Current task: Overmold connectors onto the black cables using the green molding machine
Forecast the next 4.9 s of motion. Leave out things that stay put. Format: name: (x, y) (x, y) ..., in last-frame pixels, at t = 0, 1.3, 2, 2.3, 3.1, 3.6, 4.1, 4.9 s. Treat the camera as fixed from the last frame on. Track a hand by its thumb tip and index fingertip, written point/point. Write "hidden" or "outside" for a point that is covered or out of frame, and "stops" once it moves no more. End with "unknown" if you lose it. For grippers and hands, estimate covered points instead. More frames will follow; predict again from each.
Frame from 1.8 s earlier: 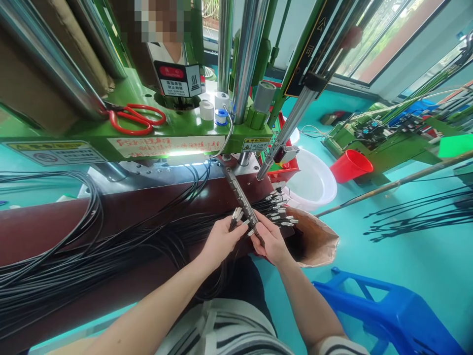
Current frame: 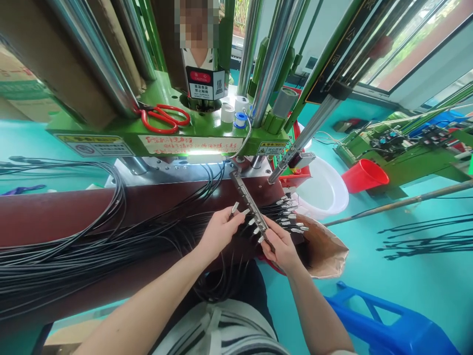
metal connector fixture bar: (248, 200) (244, 210) (239, 222) (238, 221) (254, 207) (251, 209) stops
single black cable: hidden hidden hidden hidden (214, 235) (221, 228) stops
left hand: (246, 213)/(239, 222) (239, 212)/(228, 233) (237, 214)/(238, 218) (273, 218)/(270, 215) (235, 200)/(228, 206) (235, 203)/(229, 211) (233, 199)/(231, 212) (199, 216)/(196, 226)
right hand: (266, 229)/(258, 215) (264, 233)/(254, 219) (267, 252)/(258, 232) (269, 254)/(260, 233) (272, 235)/(263, 218) (267, 236)/(259, 219) (270, 241)/(262, 223) (270, 240)/(261, 222)

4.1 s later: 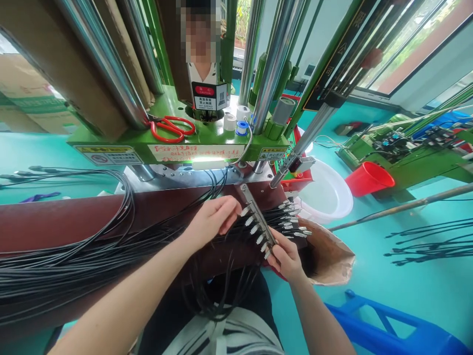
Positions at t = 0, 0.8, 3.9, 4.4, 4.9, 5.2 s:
metal connector fixture bar: (256, 214) (253, 216) (238, 197) stops
metal connector fixture bar: hidden hidden hidden hidden (205, 146) (200, 155)
bunch of black cables: (235, 276) (233, 270) (236, 218) stops
bunch of black cables: (213, 187) (212, 194) (222, 181) (218, 176) (231, 190) (229, 204)
left hand: (235, 203)/(234, 216) (202, 220)/(200, 230) (217, 163)/(220, 164) (218, 157)/(219, 151) (229, 168)/(237, 167) (236, 186)/(237, 190)

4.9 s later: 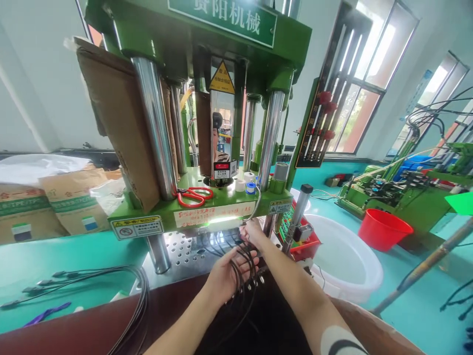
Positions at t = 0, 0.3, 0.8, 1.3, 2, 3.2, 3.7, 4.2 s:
metal connector fixture bar: (256, 274) (256, 274) (256, 274) (256, 274) (239, 280) hidden hidden (220, 234)
metal connector fixture bar: (219, 233) (218, 244) (216, 252) (226, 268) (219, 276) hidden hidden hidden
bunch of black cables: (250, 310) (250, 310) (250, 310) (250, 310) (248, 315) (226, 276) (228, 273) (229, 269)
bunch of black cables: (242, 271) (242, 290) (205, 353) (72, 283) (100, 277) stops
left hand: (239, 249)/(246, 247) (248, 267)/(250, 273) (190, 335)/(195, 354) (33, 264)/(30, 268) outside/(228, 343) (230, 235)/(228, 245) unknown
right hand: (242, 214)/(238, 219) (249, 228)/(246, 230) (249, 232)/(246, 235) (260, 259)/(256, 254) (271, 269)/(256, 273) unknown

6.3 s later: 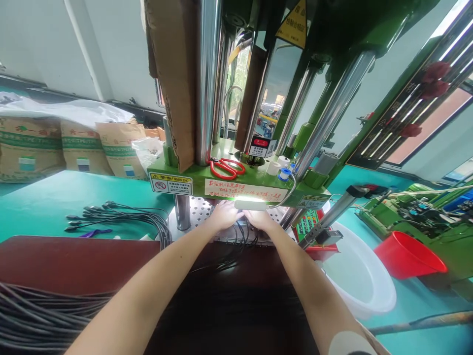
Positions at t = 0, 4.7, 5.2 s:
right hand: (245, 209)/(243, 210) (307, 346)/(310, 324) (312, 349)/(312, 329)

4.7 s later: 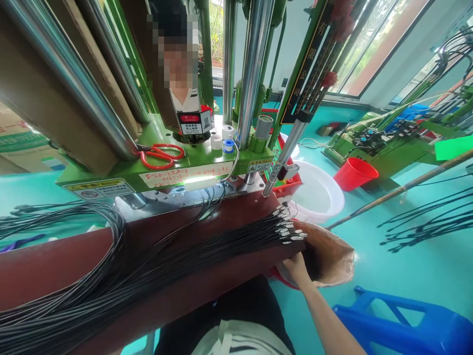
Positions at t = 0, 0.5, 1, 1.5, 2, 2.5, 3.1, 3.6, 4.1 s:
bunch of black cables: hidden hidden (232, 238) (224, 228) (238, 228) (237, 230) (265, 227) (278, 214) (293, 217)
right hand: (279, 252)/(282, 239) (283, 253)/(283, 241) (297, 277)/(286, 258) (259, 280)/(245, 241) (268, 213)/(261, 211) (267, 215)/(259, 218) (283, 212)/(272, 200) (321, 192)/(313, 182) (327, 197)/(312, 187)

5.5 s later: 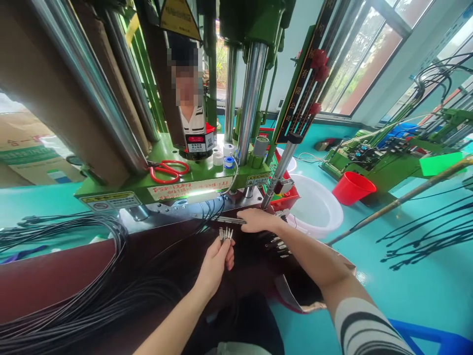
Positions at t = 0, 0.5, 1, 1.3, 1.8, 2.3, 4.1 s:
metal connector fixture bar: (231, 220) (250, 222) (250, 225) (248, 224) (247, 222) (249, 223) (239, 231)
bunch of black cables: (224, 271) (238, 301) (236, 311) (235, 310) (235, 308) (237, 306) (231, 302)
left hand: (232, 236)/(233, 244) (258, 257)/(251, 264) (258, 258)/(253, 268) (256, 258)/(252, 267) (257, 256)/(252, 266) (250, 250)/(245, 255) (238, 242)/(232, 247)
right hand: (245, 225)/(242, 222) (263, 250)/(254, 238) (263, 248)/(254, 236) (263, 247)/(253, 236) (261, 249)/(253, 237) (263, 245)/(255, 234) (256, 252)/(248, 240)

